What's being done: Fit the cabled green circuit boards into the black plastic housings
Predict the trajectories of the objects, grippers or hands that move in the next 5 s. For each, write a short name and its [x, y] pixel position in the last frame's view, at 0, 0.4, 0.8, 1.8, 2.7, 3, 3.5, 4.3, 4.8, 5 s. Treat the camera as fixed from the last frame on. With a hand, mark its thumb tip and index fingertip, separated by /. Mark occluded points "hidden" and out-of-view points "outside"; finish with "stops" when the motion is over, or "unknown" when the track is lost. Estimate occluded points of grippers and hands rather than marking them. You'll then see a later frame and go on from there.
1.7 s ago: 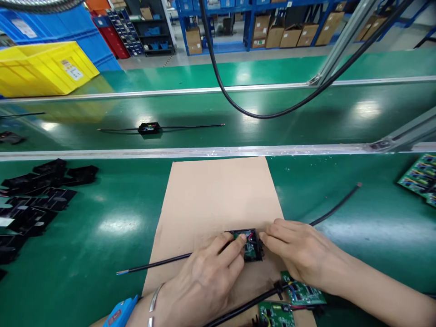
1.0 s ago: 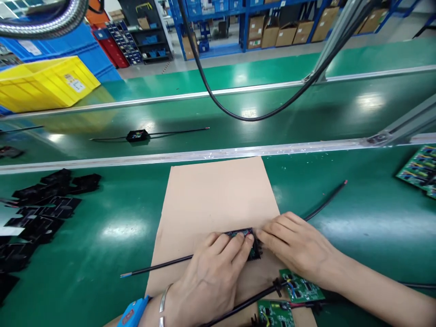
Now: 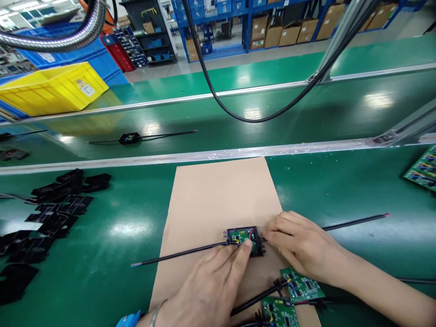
black housing with cabled green board: [244, 242] [243, 244] [243, 243] [239, 247] [207, 131] stops
cabled green circuit board: [302, 286] [302, 286] [302, 286] [302, 286] [302, 286] [293, 294] [277, 308] [307, 296] [295, 307] [290, 302]
black plastic housing: hidden hidden hidden hidden hidden hidden [116, 208] [235, 212] [243, 213] [248, 223]
black plastic housing: hidden hidden hidden hidden hidden hidden [116, 213] [234, 220] [234, 236] [258, 252]
left hand: [229, 281]/[249, 248] [217, 263]/[223, 228] [214, 248]/[221, 247] [210, 256]/[215, 248] [175, 196]/[177, 187] [110, 214]/[104, 205] [123, 214]/[124, 213] [235, 217]/[236, 215] [247, 224]/[244, 226] [258, 244]/[263, 235]
right hand: [277, 240]/[265, 245] [277, 253]/[262, 230] [298, 242]/[288, 236] [285, 241]/[271, 230] [275, 249]/[254, 231] unknown

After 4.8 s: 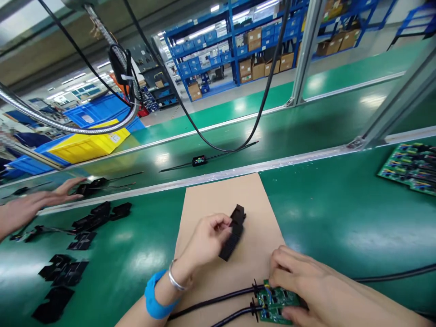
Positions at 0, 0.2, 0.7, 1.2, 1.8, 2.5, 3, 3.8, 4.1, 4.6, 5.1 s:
cabled green circuit board: [281, 295] [273, 287] [252, 255] [242, 249] [239, 228] [242, 226] [241, 225] [234, 229] stops
black plastic housing: [236, 221] [241, 229] [239, 228] [239, 228] [237, 228] stops
black plastic housing: [231, 242] [253, 255] hidden hidden [251, 255] stops
left hand: [237, 228]/[237, 231] [247, 244]/[252, 236] [250, 258]/[250, 259] [247, 251]/[242, 256] [225, 238]/[230, 232] [223, 230]/[225, 235] [220, 229]/[224, 232] [229, 242]/[232, 217] [229, 241]/[232, 219] [227, 241]/[231, 219] [226, 238]/[229, 218]
right hand: [297, 306]/[281, 301] [287, 300]/[275, 294] [270, 246]/[271, 254] [260, 249]/[253, 253] [248, 237]/[240, 221] [248, 235]/[235, 230] [245, 228]/[241, 225] [242, 228]/[242, 231] [240, 230]/[237, 227] stops

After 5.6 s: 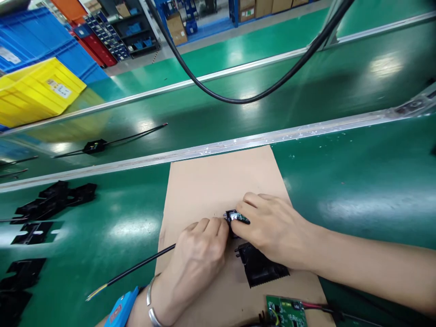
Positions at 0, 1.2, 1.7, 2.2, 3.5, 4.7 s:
cabled green circuit board: [238, 221] [244, 236] [247, 227] [243, 221] [248, 222] [246, 224]
black plastic housing: [238, 224] [244, 237] [247, 228] [243, 221] [248, 221] [246, 224]
left hand: [214, 233]/[223, 241] [225, 232]/[236, 229] [251, 240]/[254, 242] [247, 225]/[248, 230] [242, 235]/[256, 224] [196, 237]/[197, 239]
right hand: [243, 223]/[243, 232] [256, 243]/[246, 227] [278, 219]/[275, 226] [267, 220]/[274, 227] [271, 213]/[274, 220] [316, 190]/[311, 192]

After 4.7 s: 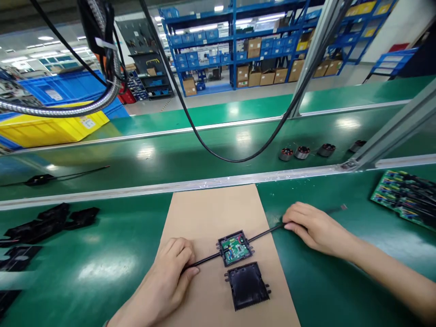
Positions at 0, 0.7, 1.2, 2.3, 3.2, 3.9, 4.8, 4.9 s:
cabled green circuit board: [234, 248] [188, 166] stops
cabled green circuit board: hidden outside [260, 302] [246, 283] [241, 290] [240, 291] [237, 280] [237, 280]
black plastic housing: [234, 248] [188, 166] stops
left hand: [190, 264]/[191, 266] outside/[247, 315] outside [237, 312]/[240, 267] [237, 314]/[239, 274] [231, 298]/[225, 313] [221, 287]/[233, 276] [220, 284]/[231, 277]
right hand: [289, 223]/[287, 225] outside [280, 308]/[272, 313] [255, 285]/[247, 288] [251, 285]/[252, 287] [246, 283]/[251, 292] [245, 274]/[245, 283] [244, 275]/[242, 281]

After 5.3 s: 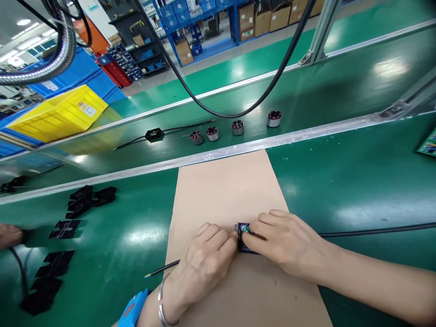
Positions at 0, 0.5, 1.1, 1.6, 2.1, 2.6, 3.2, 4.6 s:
cabled green circuit board: [247, 235] [247, 233] [249, 235] [245, 237] [256, 236] [257, 234] [254, 233] [250, 232]
black plastic housing: [247, 238] [246, 235] [249, 235] [243, 239] [256, 236] [257, 234] [255, 234] [251, 234]
left hand: [233, 245]/[233, 253] [234, 245]/[235, 244] [229, 243]/[239, 233] [228, 238]/[237, 242] [246, 257]/[264, 242] [241, 253]/[258, 240] [244, 256]/[264, 231] [250, 268]/[264, 241]
right hand: [252, 238]/[255, 245] [253, 244]/[246, 239] [259, 233]/[254, 240] [250, 257]/[250, 260] [290, 236]/[284, 233] [279, 227]/[274, 242] [282, 236]/[277, 241] [284, 233]/[267, 225]

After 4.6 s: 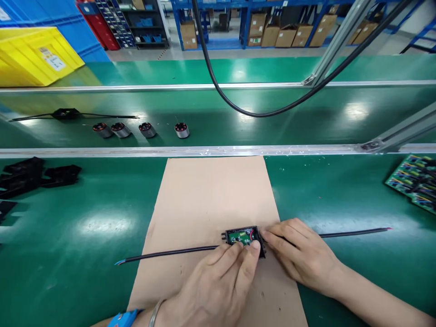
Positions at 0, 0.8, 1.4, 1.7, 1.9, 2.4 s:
cabled green circuit board: [243, 240] [252, 243] [261, 260] [244, 256] [241, 249] [224, 278]
black plastic housing: [243, 242] [252, 243] [261, 260] [244, 257] [241, 251] [224, 282]
left hand: [242, 281]/[258, 252] [243, 267]/[256, 240] [215, 249]/[232, 240] [218, 245]/[224, 248] [217, 244]/[223, 248] [216, 247]/[221, 248]
right hand: [276, 243]/[260, 234] [275, 246]/[258, 239] [274, 254]/[257, 243] [239, 262]/[229, 241] [237, 268]/[236, 260] [220, 270]/[224, 253]

